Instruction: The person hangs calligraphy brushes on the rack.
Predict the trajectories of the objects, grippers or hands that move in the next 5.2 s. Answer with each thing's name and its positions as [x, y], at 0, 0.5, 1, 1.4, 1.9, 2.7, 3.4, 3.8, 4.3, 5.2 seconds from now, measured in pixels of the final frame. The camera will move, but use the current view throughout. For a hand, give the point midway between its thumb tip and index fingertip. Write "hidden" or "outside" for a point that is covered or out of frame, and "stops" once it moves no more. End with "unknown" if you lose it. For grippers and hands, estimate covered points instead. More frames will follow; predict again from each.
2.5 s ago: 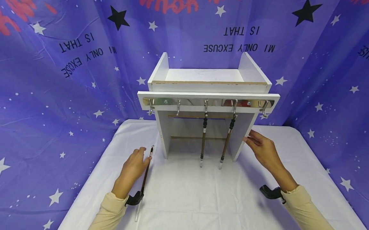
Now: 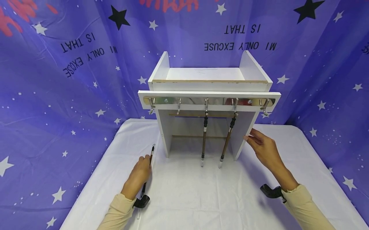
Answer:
brown calligraphy brush: [146, 179] [146, 179] [145, 179] [143, 178] [139, 165] [135, 158] [142, 155] [152, 154] [163, 151] [166, 149]
left hand: [148, 164] [148, 164] [148, 165] [146, 163] [139, 154] [135, 147] [142, 146] [152, 146] [165, 144] [168, 142]

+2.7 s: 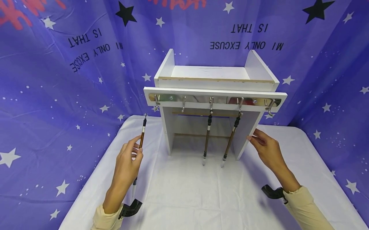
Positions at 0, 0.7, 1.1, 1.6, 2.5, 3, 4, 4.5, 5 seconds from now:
brown calligraphy brush: [139, 155] [147, 151] [156, 150] [167, 148] [170, 146] [173, 145] [175, 142] [179, 139] [182, 138]
left hand: [139, 143] [146, 143] [156, 143] [169, 141] [172, 140] [174, 139] [176, 136] [179, 133] [181, 132]

